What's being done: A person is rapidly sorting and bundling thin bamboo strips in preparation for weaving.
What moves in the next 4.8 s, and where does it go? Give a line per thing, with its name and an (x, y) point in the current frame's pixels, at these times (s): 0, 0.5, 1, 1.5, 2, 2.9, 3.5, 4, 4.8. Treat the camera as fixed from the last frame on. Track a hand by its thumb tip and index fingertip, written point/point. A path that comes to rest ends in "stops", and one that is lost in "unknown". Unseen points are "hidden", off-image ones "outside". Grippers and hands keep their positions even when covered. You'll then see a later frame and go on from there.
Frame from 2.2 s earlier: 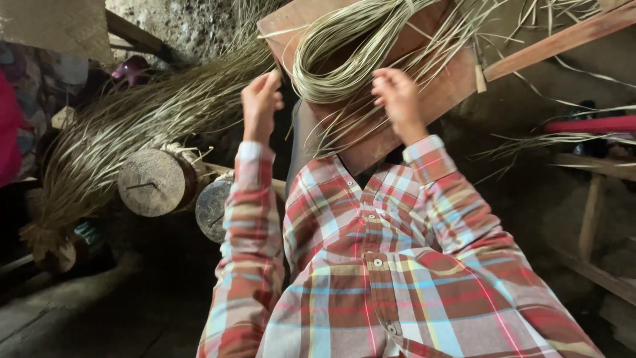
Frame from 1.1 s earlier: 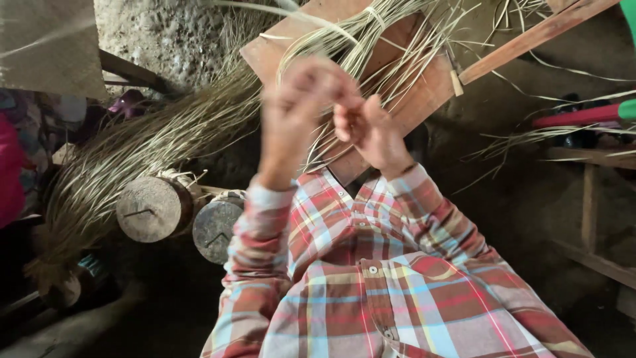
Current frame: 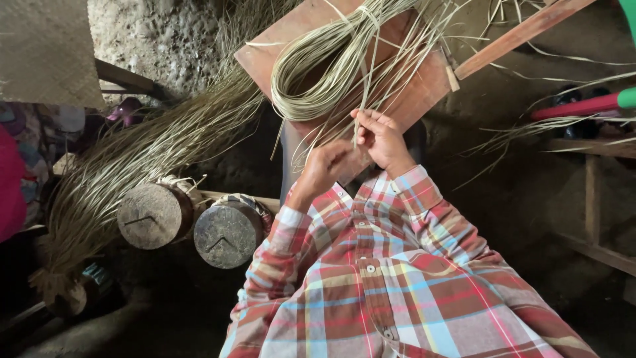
thin bamboo strip: (365, 94) (350, 108) (339, 108) (340, 114) (366, 109) hidden hidden hidden hidden
left hand: (354, 160)/(357, 150) (350, 193)/(353, 191) (326, 212)/(329, 210) (312, 201)/(309, 197) (303, 174)/(293, 177) (277, 86)/(273, 89) (264, 80)/(261, 84) (9, 136)/(32, 124) (365, 99)/(370, 97)
right hand: (357, 113)/(352, 113) (345, 124)/(342, 126) (335, 142)/(336, 145) (333, 133)/(335, 137) (406, 42)/(404, 45) (324, 132)/(316, 114) (318, 114)/(322, 92) (328, 113)/(329, 96) (358, 112)/(357, 113)

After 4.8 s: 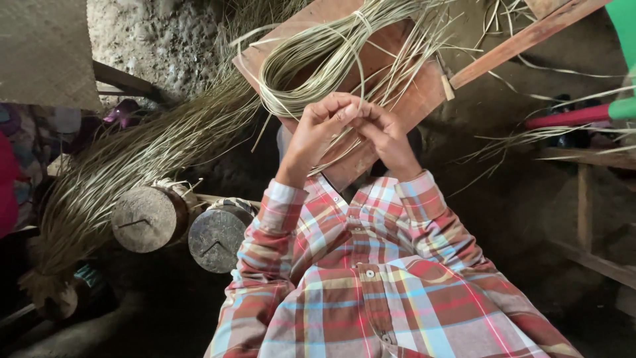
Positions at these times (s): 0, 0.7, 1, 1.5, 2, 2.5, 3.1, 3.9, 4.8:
thin bamboo strip: (360, 78) (433, 134) (368, 97) (390, 114) (378, 129) (380, 126) (380, 123) (378, 108) hidden
left hand: (361, 105)/(366, 103) (281, 89)/(283, 97) (362, 144)/(358, 138) (311, 240)/(311, 236) (274, 263)/(272, 264) (272, 242)/(275, 243) (274, 231)/(278, 228) (288, 193)/(287, 194) (256, 95)/(258, 85)
right hand: (355, 118)/(354, 118) (470, 80)/(476, 71) (354, 123)/(353, 132) (398, 92)/(394, 91) (400, 92)/(394, 91) (414, 81)/(409, 77) (428, 62)/(433, 55) (472, 31)/(473, 36) (334, 106)/(325, 94)

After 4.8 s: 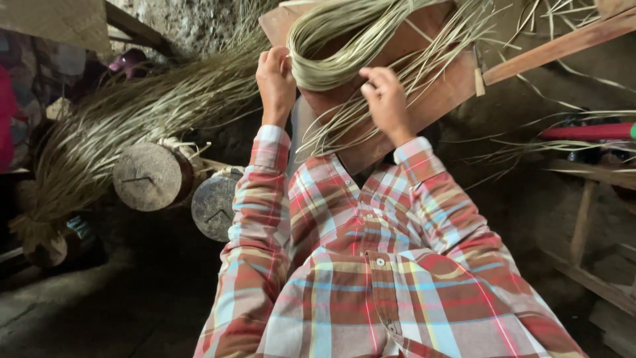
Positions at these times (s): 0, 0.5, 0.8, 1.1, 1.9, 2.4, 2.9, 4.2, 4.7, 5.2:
looped, tied bundle of bamboo strips: (346, 40) (354, 38) (355, 36) (358, 31) (353, 35) (353, 35) (354, 34) (356, 32) (354, 34) (359, 30)
left hand: (286, 61)/(290, 51) (298, 37)/(302, 42) (295, 28)/(310, 12) (323, 39)/(330, 47) (292, 34)/(292, 33) (282, 51)/(285, 47) (297, 45)/(299, 63) (289, 47)/(288, 46) (232, 45)/(233, 39) unknown
right hand: (367, 85)/(360, 71) (360, 84)/(357, 69) (344, 81)/(343, 62) (325, 94)/(333, 59) (330, 104)/(334, 64) (330, 107)/(332, 67) (330, 105)/(333, 65) (328, 107)/(330, 68) (330, 110)/(336, 66) (336, 98)/(341, 76)

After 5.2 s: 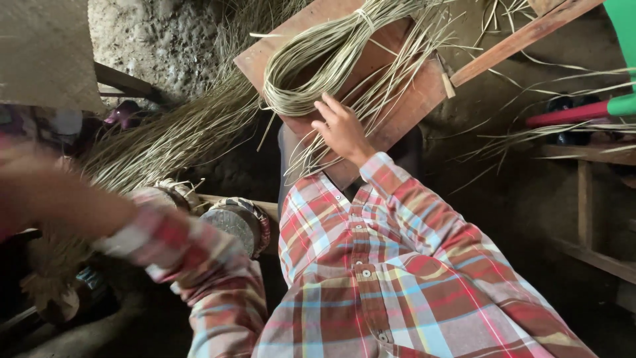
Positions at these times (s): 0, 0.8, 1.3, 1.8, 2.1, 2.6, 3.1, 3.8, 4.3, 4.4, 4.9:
thin bamboo strip: hidden (359, 82) (343, 97) (349, 102) (339, 109) (360, 105) (354, 126) (347, 101) (364, 114) (368, 107) hidden
right hand: (313, 122)/(314, 100) (382, 95)/(378, 101) (347, 122)/(348, 108) (356, 123)/(355, 121) (365, 110)/(364, 117) (355, 121)/(353, 123) (406, 75)/(405, 80) (418, 72)/(416, 75) (464, 27)/(465, 33) (468, 26)/(473, 31) (383, 80)/(382, 71)

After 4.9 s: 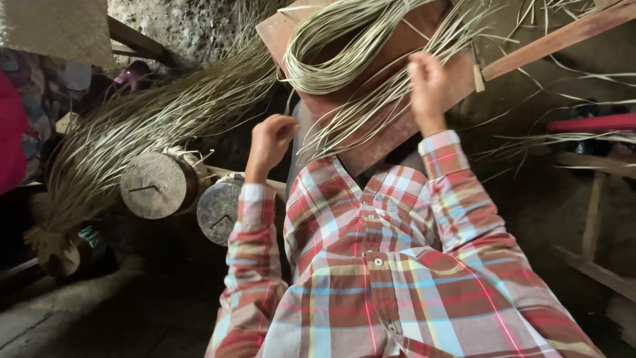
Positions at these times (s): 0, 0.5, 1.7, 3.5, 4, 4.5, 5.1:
looped, tied bundle of bamboo strips: (344, 42) (350, 36) (355, 30) stops
thin bamboo strip: hidden hidden hidden hidden (403, 73) (386, 78) (403, 107)
left hand: (298, 128)/(299, 127) (302, 86)/(311, 81) (308, 71)/(305, 64) unknown
right hand: (414, 64)/(415, 55) (381, 83)/(379, 77) (326, 109)/(330, 70) (323, 109)/(323, 80) (411, 107)/(381, 111) (381, 104)/(369, 112) (421, 75)/(415, 72)

